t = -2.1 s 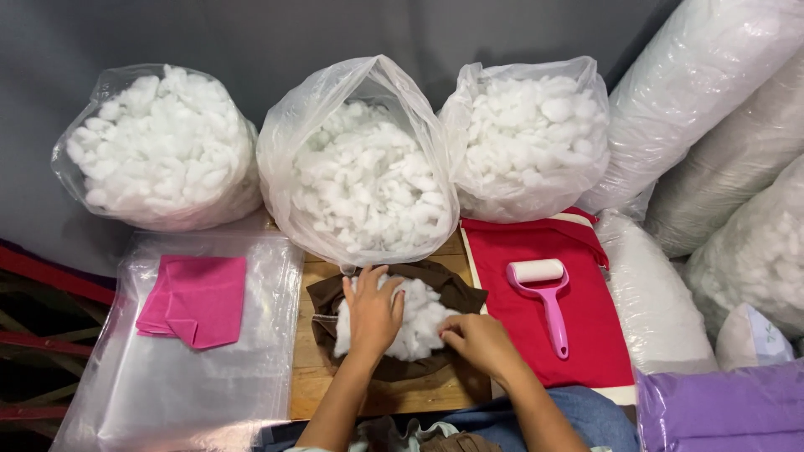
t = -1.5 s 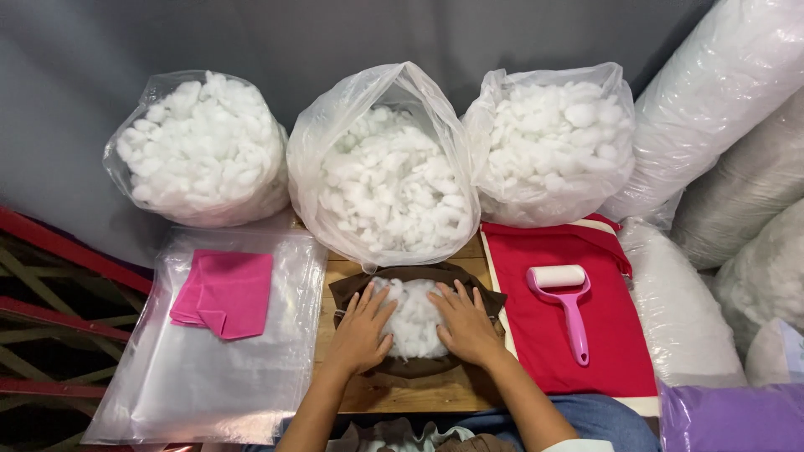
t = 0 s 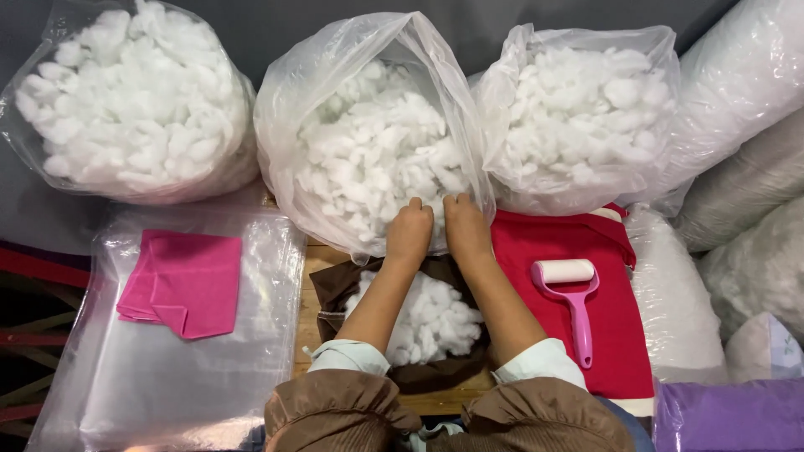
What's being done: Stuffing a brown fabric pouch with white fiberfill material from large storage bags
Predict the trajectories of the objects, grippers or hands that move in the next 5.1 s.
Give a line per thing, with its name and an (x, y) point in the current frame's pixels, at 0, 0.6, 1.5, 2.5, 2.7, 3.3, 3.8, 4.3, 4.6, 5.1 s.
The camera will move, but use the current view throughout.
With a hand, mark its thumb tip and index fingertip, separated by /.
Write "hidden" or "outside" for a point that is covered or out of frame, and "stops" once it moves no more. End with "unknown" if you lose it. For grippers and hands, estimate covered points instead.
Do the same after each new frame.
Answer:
white fiberfill clump: (421, 318) (406, 314) (412, 316) (399, 308) (401, 310) (399, 311) (405, 316) (407, 313) stops
left hand: (418, 219)/(420, 226) (388, 331)/(386, 330) (360, 315)/(359, 313) (348, 348)/(366, 324) (375, 356)/(381, 353) (381, 342)/(374, 313) (409, 325)/(399, 296) (419, 308)/(413, 309) (432, 318)/(427, 288) (416, 298)/(414, 296)
right hand: (456, 212)/(450, 210) (435, 341)/(425, 323) (481, 322)/(466, 298) (420, 335)/(409, 316) (408, 328)/(378, 317) (415, 335)/(409, 325) (438, 345)/(429, 297) (455, 341)/(453, 331) (468, 319)/(464, 311) (419, 360)/(420, 351)

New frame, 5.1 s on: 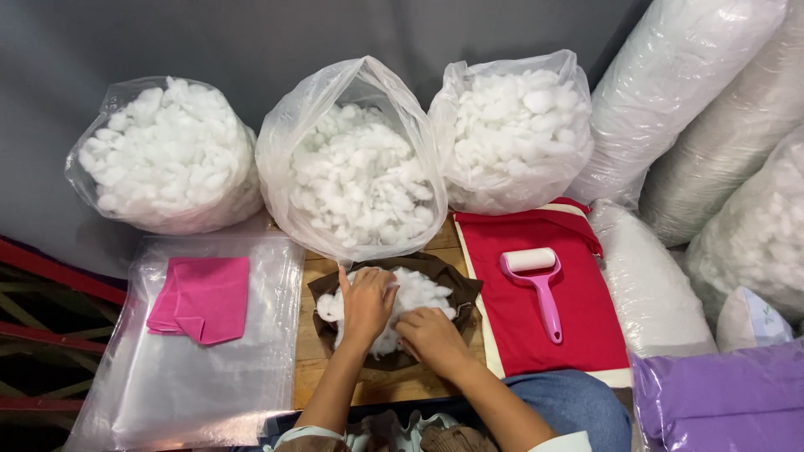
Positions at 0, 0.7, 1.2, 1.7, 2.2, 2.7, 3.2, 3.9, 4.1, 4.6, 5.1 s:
left hand: (394, 287)/(392, 285) (398, 331)/(388, 304) (387, 317)/(388, 294) (403, 318)/(396, 285) (419, 347)/(401, 292) (434, 334)/(431, 296) (391, 316)/(372, 282) (373, 342)/(355, 304) (366, 308)/(349, 272) (387, 229)/(388, 212) (369, 237)/(369, 236)
right hand: (401, 340)/(401, 332) (395, 317)/(398, 283) (395, 318)/(397, 290) (403, 306)/(405, 275) (439, 322)/(424, 281) (444, 317)/(443, 309) (428, 299)/(429, 270) (388, 316)/(387, 289) (394, 276)/(395, 248) (402, 235)/(395, 207) (411, 234)/(404, 228)

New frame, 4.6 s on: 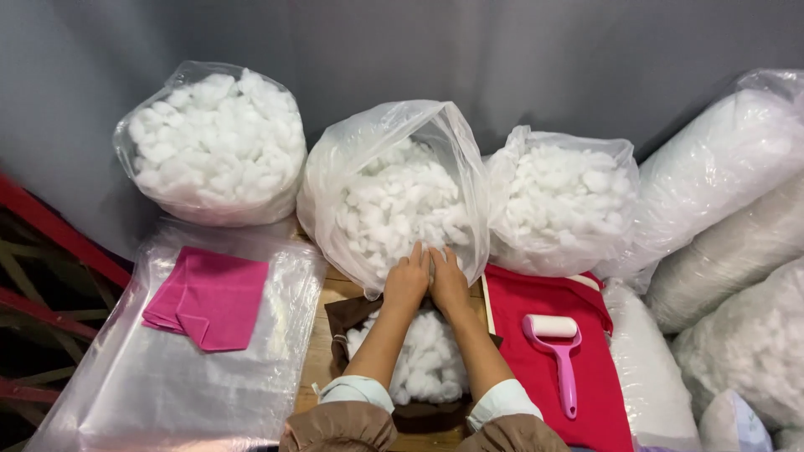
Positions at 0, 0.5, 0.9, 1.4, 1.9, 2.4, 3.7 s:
left hand: (419, 267)/(424, 251) (420, 279)/(419, 278) (406, 375)/(401, 351) (411, 348)/(411, 333) (443, 376)/(446, 343) (389, 343)/(395, 336) (409, 349)/(409, 318)
right hand: (432, 277)/(431, 247) (461, 285)/(456, 277) (435, 377)/(427, 361) (465, 368)/(466, 351) (459, 384)/(458, 357) (477, 359)/(482, 339) (411, 353)/(411, 323)

